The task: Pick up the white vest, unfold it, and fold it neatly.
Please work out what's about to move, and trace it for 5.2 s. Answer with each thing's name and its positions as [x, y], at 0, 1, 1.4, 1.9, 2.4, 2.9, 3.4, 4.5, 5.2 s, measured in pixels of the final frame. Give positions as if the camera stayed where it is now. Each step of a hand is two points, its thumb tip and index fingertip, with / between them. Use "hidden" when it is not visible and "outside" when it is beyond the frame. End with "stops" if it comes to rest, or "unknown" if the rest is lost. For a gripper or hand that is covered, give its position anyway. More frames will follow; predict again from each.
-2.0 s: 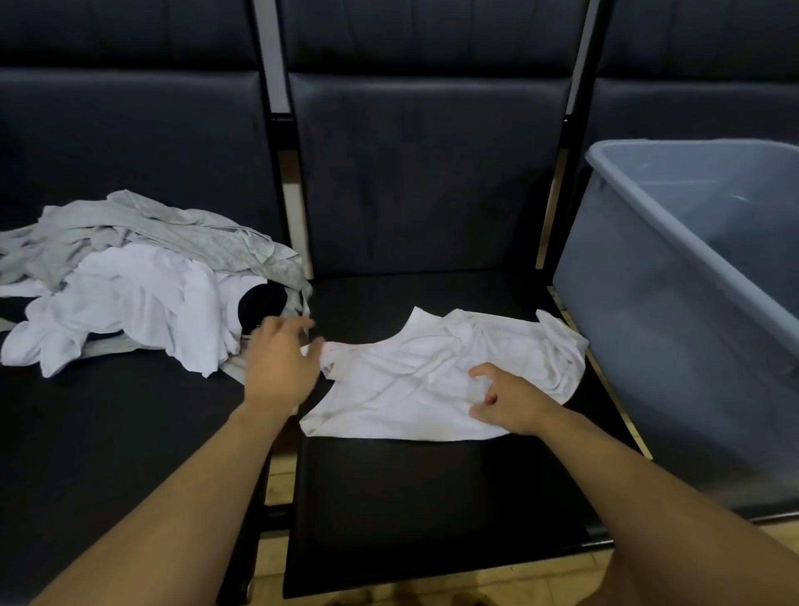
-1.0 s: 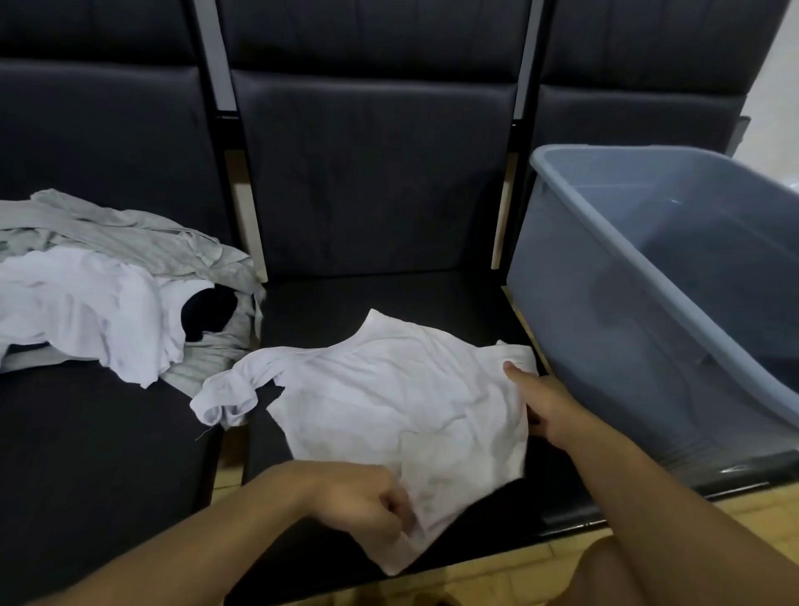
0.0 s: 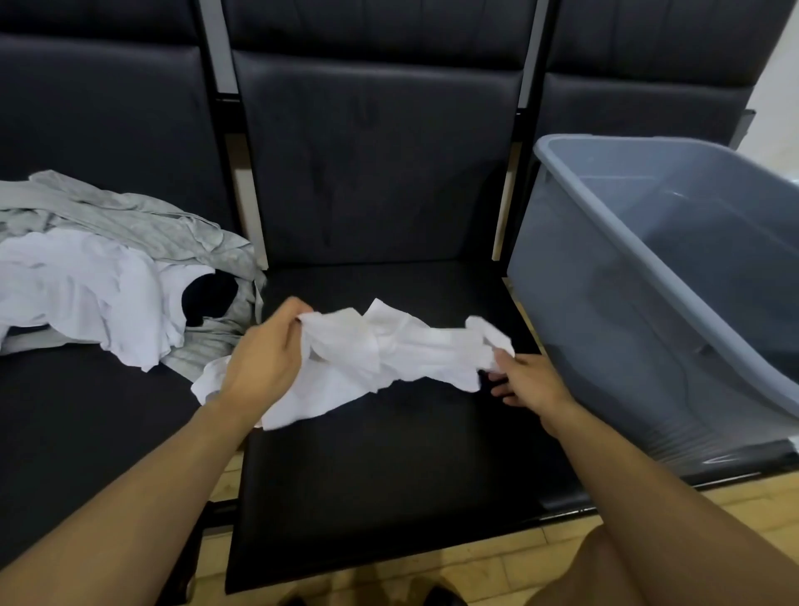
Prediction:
white vest: [368, 356] [378, 368] [365, 363] [354, 370] [335, 350] [338, 343] [307, 344] [292, 224] outside
left hand: [294, 321]/[311, 326] [297, 362]/[301, 348] [211, 332]/[214, 308] [162, 363]/[174, 370] [145, 282]/[138, 281] [125, 310]/[123, 275] [83, 319]/[71, 251] outside unknown
right hand: [497, 354]/[489, 368] [506, 365]/[501, 354] [546, 344]/[538, 330] [551, 363]/[523, 361] [516, 349]/[500, 330] [564, 325]/[561, 324] [553, 373]/[523, 353] [597, 30]/[577, 42] unknown

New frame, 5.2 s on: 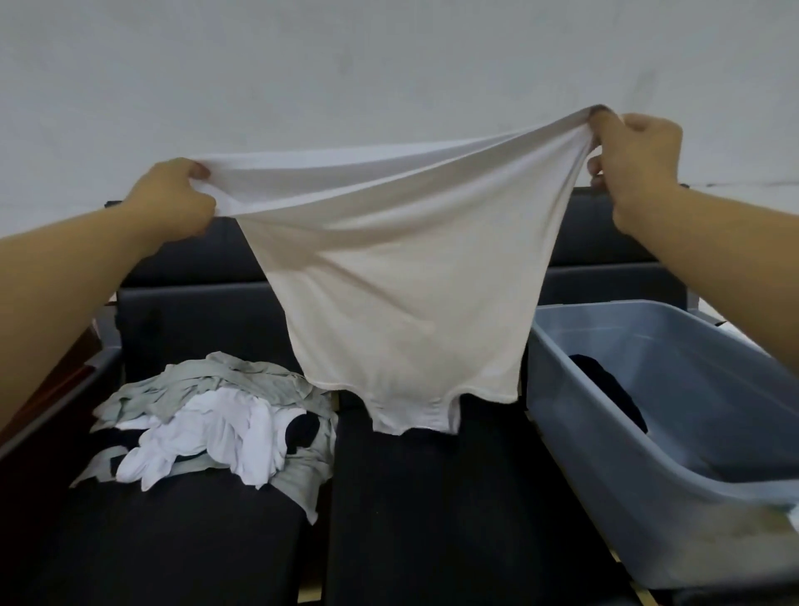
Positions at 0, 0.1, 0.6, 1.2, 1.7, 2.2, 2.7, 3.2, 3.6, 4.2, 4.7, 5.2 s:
white vest: [406, 275] [412, 283] [393, 317] [406, 348] [427, 544] [418, 502] [407, 484] [406, 480] [401, 482] [406, 496] [413, 510] [412, 517]
left hand: [199, 209]/[200, 171] [203, 206]/[205, 170] [250, 223]/[247, 189] [248, 314]/[256, 275] [239, 557]/[241, 581] [274, 463]/[272, 481] [305, 424]/[295, 450] [334, 430]/[320, 432] [428, 511]/[405, 502] [386, 479]/[367, 455] [371, 480]/[341, 465] [372, 488]/[358, 507]
right hand: [597, 111]/[602, 141] [606, 109]/[618, 140] [554, 170]/[539, 171] [569, 251]/[559, 277] [589, 440]/[584, 471] [527, 398]/[532, 423] [488, 381]/[487, 394] [441, 405]/[445, 400] [405, 445]/[401, 427] [433, 475]/[442, 447] [447, 474]/[470, 459] [450, 491]/[471, 509]

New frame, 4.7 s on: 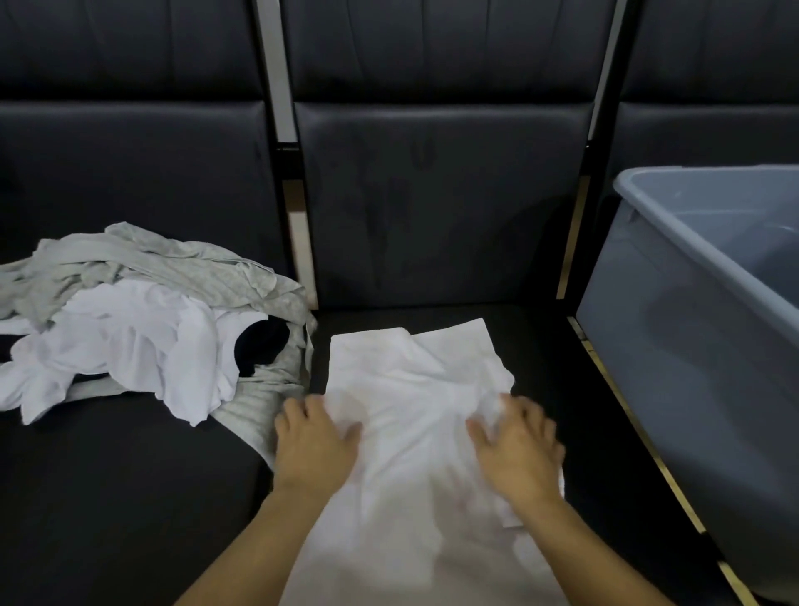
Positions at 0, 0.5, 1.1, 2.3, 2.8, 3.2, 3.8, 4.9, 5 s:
white vest: [418, 462] [417, 471] [426, 425] [412, 461] [429, 461] [427, 440] [434, 409] [427, 468] [430, 467]
left hand: [360, 420]/[316, 394] [360, 432]/[340, 457] [338, 390]/[337, 355] [409, 486]/[393, 471] [388, 431]/[358, 410] [405, 440]/[391, 457] [395, 376]/[389, 366] [426, 446]/[418, 413] [450, 465]/[444, 430]
right hand: [471, 417]/[502, 394] [472, 436]/[500, 461] [476, 403]/[509, 362] [439, 443]/[424, 422] [488, 427]/[504, 439] [453, 454]/[475, 465] [471, 395]/[479, 392] [457, 432]/[442, 407] [487, 443]/[460, 422]

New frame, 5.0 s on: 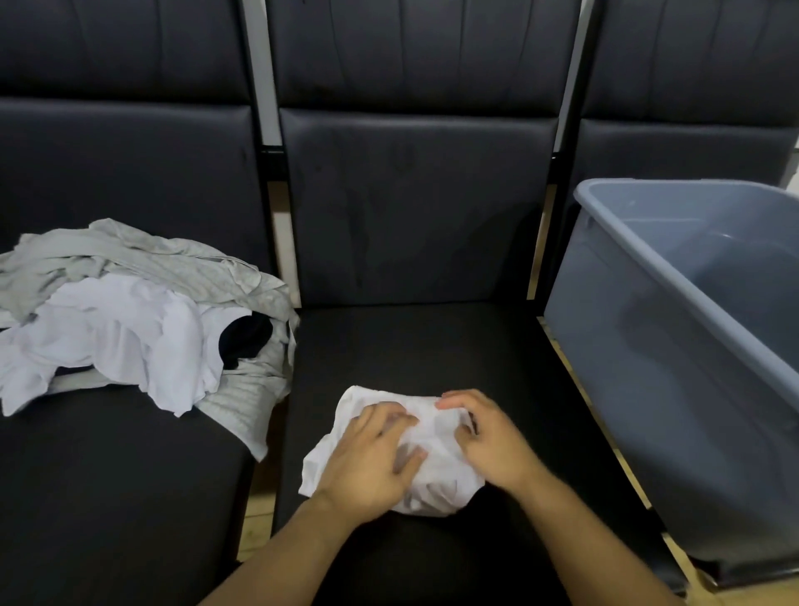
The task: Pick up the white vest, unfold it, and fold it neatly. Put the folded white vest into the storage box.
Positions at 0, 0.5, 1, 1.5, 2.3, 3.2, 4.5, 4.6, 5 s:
white vest: [406, 450] [407, 446] [403, 456] [409, 465] [435, 445] [682, 238] [657, 275] stops
left hand: [424, 446]/[419, 416] [429, 451]/[439, 452] [425, 543]/[422, 513] [381, 465]/[380, 465] [424, 401]/[418, 398] [682, 200]/[686, 200] [263, 229]/[277, 230] [202, 243]/[212, 246] [114, 325]/[100, 326]
right hand: [458, 427]/[434, 409] [457, 458]/[454, 458] [441, 505]/[459, 516] [416, 460]/[418, 471] [463, 406]/[477, 403] [760, 210]/[747, 216] [374, 222]/[362, 228] [320, 239]/[309, 245] [211, 283]/[210, 300]

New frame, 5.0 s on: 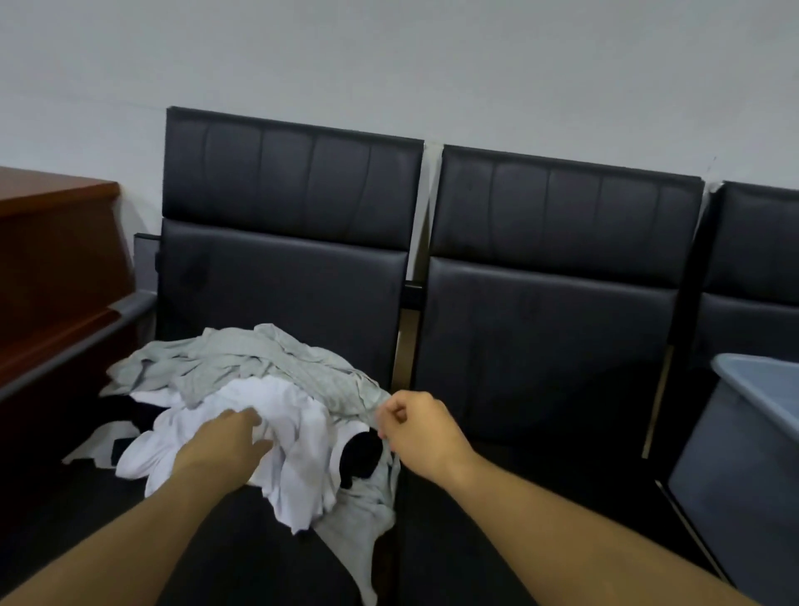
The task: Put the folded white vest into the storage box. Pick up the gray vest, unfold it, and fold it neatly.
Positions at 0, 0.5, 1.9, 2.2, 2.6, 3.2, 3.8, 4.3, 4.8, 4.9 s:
gray vest: [250, 356] [250, 356] [277, 363] [379, 405] [571, 502] outside [757, 453] [764, 445] outside outside
left hand: [271, 429]/[252, 425] [280, 414]/[279, 397] [322, 376]/[325, 391] [386, 354]/[393, 352] [557, 306]/[545, 280] [560, 301]/[562, 286] [517, 275]/[488, 319] [494, 208]/[442, 264] [637, 292]/[541, 246] [724, 316]/[607, 299]
right hand: [383, 412]/[378, 428] [399, 410]/[391, 424] [445, 423]/[440, 437] [441, 416]/[451, 380] [583, 346]/[577, 351] outside outside outside outside outside

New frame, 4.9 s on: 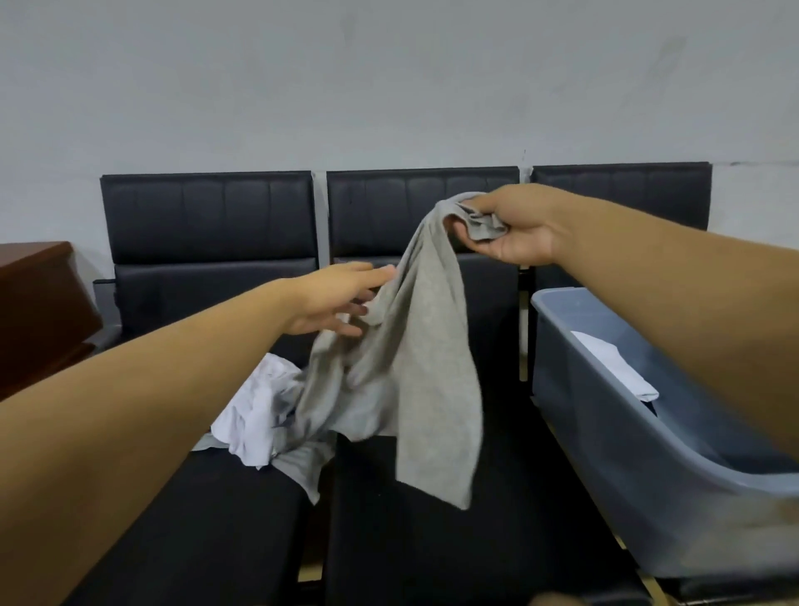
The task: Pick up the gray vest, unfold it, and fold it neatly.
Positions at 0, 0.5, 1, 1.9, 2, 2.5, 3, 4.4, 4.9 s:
gray vest: [406, 356] [424, 376] [424, 417] [395, 423] [394, 420] [401, 456] [413, 342] [422, 504] [424, 464]
left hand: [398, 272]/[384, 271] [362, 375]/[373, 384] [303, 361]/[315, 361] [269, 371]/[256, 388] [272, 372]/[258, 390] [294, 409]/[266, 424] [308, 255]/[311, 269] [348, 444]/[329, 454] [359, 384]/[340, 401]
right hand: [463, 208]/[449, 207] [487, 217]/[469, 218] [556, 315]/[548, 339] [508, 315]/[504, 352] [507, 303]/[510, 343] [514, 380]/[505, 397] [504, 224]/[494, 231] [551, 398]/[548, 414] [500, 359]/[506, 376]

